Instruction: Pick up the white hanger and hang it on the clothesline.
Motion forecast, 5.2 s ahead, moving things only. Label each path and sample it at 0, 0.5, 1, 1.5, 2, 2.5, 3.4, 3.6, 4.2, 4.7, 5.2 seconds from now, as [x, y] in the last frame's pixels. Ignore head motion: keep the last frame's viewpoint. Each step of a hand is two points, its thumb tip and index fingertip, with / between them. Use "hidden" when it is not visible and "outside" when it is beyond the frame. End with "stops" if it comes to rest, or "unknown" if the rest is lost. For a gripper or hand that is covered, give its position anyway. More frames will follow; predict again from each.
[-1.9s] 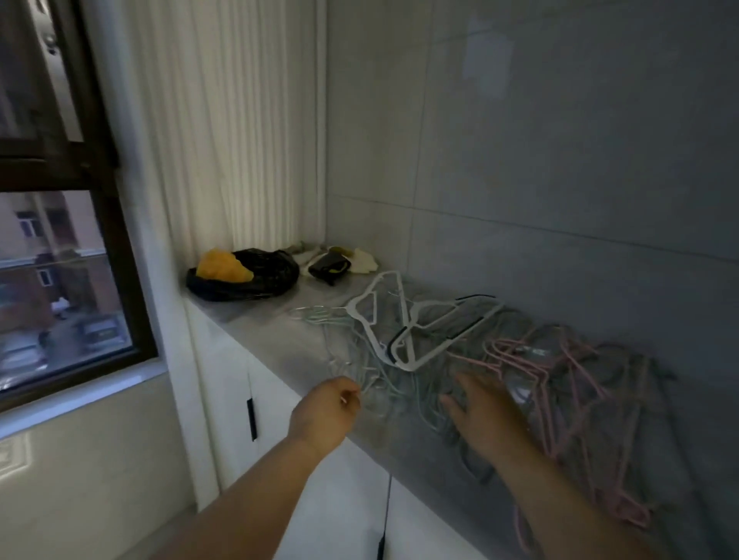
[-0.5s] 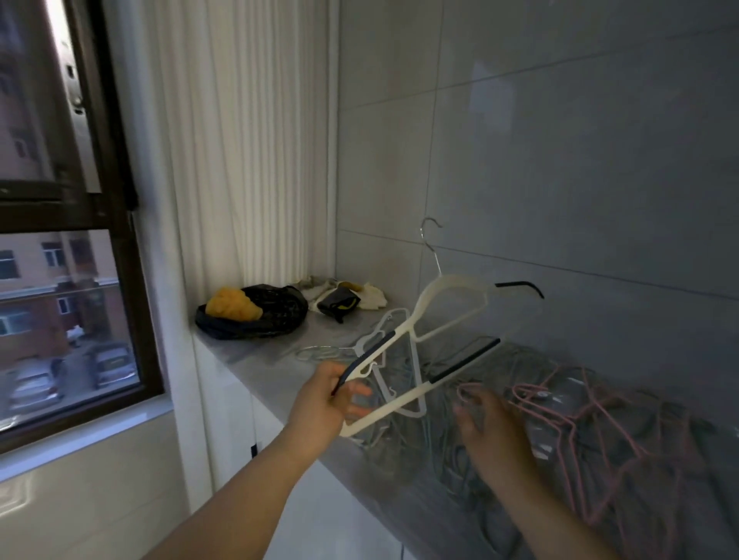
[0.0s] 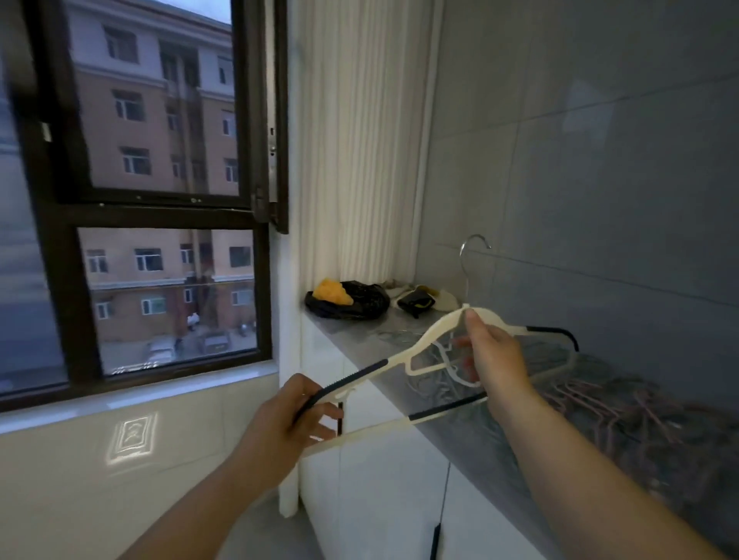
white hanger with dark grips: [453, 364] outside hidden hidden hidden hidden hidden hidden hidden hidden hidden
right hand: [467, 306]/[451, 334] [134, 537]/outside unknown

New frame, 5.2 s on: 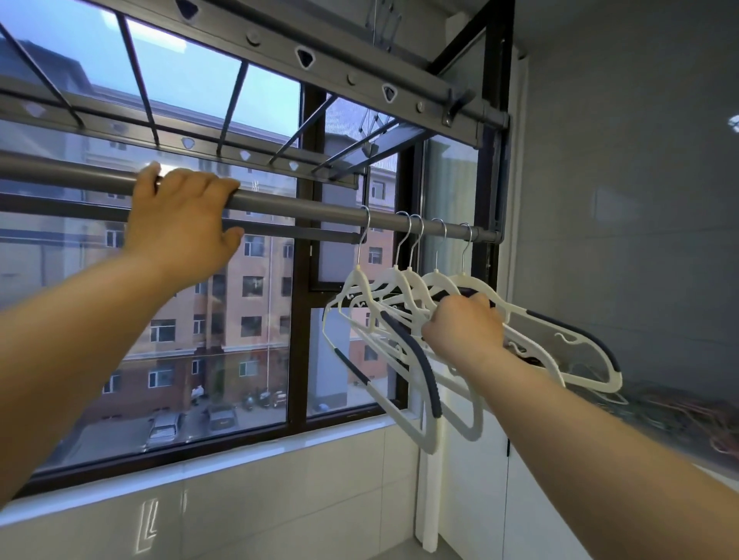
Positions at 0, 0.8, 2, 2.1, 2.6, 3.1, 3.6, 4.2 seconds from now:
plain white hanger: hidden [599, 382] [599, 382] [599, 382] [599, 382] [597, 373] [603, 368] [619, 353]
left hand: [239, 224]/[230, 176] [280, 352]/[280, 334] [609, 449]/[623, 458] [594, 437]/[602, 444] [582, 412]/[570, 400] [580, 410]/[561, 402] [582, 409]/[564, 402] [571, 393]/[562, 391]
right hand: [433, 321]/[435, 324] [457, 310]/[468, 308] [713, 461]/[723, 472] [697, 451]/[692, 453] [621, 405]/[618, 402] [599, 396]/[596, 393] [606, 378]/[594, 372] [632, 368]/[625, 359]

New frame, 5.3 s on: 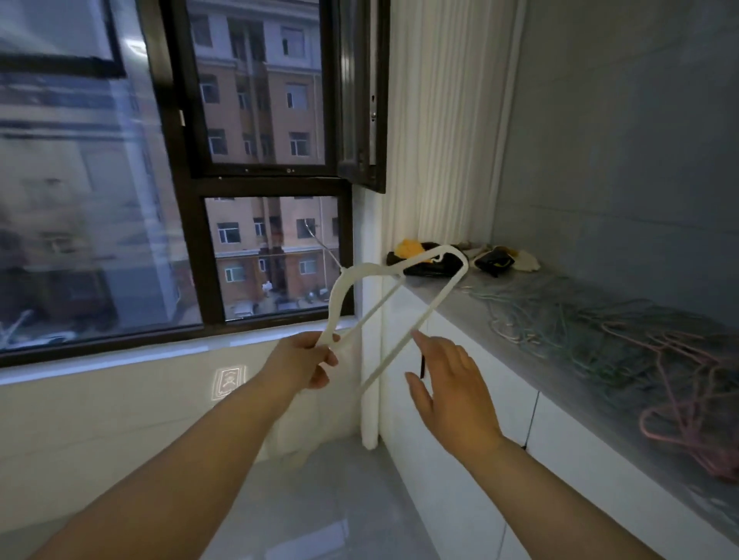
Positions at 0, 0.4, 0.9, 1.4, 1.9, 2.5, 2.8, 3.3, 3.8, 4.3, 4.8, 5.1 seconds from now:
plain white hanger: [364, 329] [281, 464] hidden hidden hidden hidden hidden outside outside outside outside outside
left hand: [322, 345]/[337, 339] [173, 464]/[191, 502] unknown
right hand: [408, 368]/[414, 334] [358, 370]/[344, 347] outside unknown

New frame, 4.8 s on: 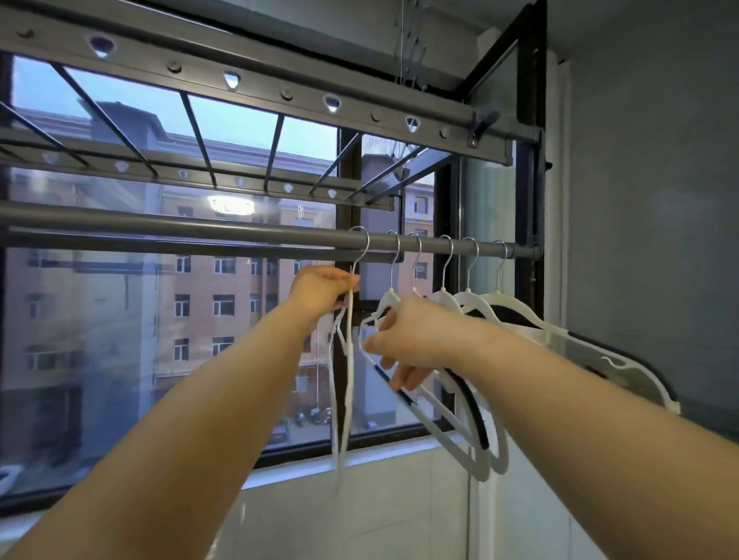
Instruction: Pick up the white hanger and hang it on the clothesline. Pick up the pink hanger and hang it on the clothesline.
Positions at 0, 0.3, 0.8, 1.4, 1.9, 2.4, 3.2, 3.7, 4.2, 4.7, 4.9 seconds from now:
plain white hanger: [343, 369] [349, 377] [355, 387] [370, 380] [387, 370] stops
left hand: [355, 277]/[359, 279] [358, 276]/[364, 283] [349, 276]/[351, 283] [344, 289]/[348, 283] [336, 368]/[349, 381] outside outside outside/[735, 456] outside/[729, 459] outside outside
right hand: [361, 340]/[372, 349] [352, 379]/[350, 388] [369, 386]/[347, 380] [373, 378]/[374, 384] [433, 360]/[432, 364] outside outside outside outside outside outside

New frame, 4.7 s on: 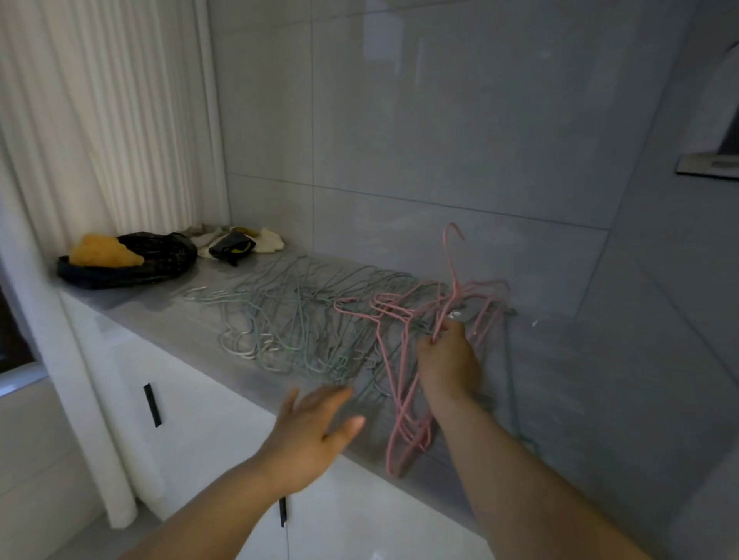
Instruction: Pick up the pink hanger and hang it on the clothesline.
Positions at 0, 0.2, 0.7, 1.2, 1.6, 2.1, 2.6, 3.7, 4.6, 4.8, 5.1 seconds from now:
pink wire hanger: [445, 346] [450, 330] [407, 390] [370, 396] outside hidden hidden hidden hidden hidden hidden
left hand: [365, 411]/[349, 379] [409, 442]/[403, 405] [347, 433]/[364, 448] [172, 475]/[202, 498] unknown
right hand: [430, 332]/[439, 329] [428, 321]/[438, 315] [423, 352]/[412, 341] [453, 358]/[477, 302] [393, 427]/[416, 369] unknown

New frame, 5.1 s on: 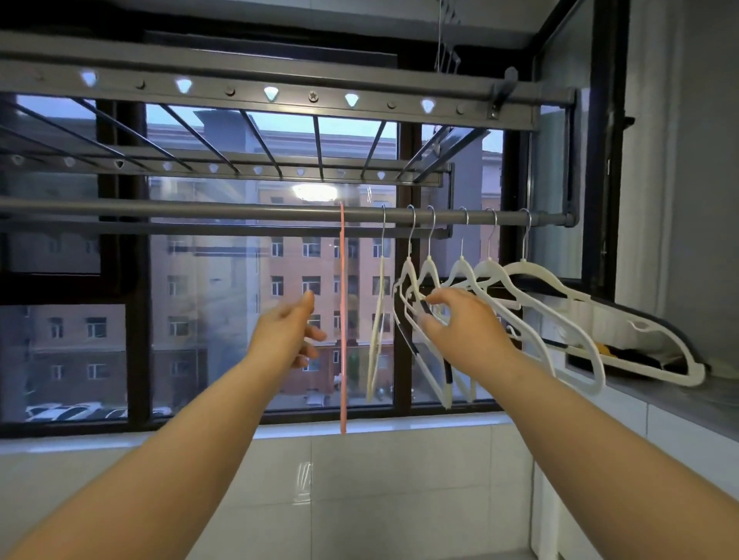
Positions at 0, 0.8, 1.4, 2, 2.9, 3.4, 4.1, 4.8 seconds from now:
left hand: [308, 292]/[319, 310] [596, 533]/[626, 559] outside outside outside outside outside outside
right hand: [418, 306]/[420, 292] outside/[730, 428] outside outside outside outside outside [405, 553]/[371, 504]

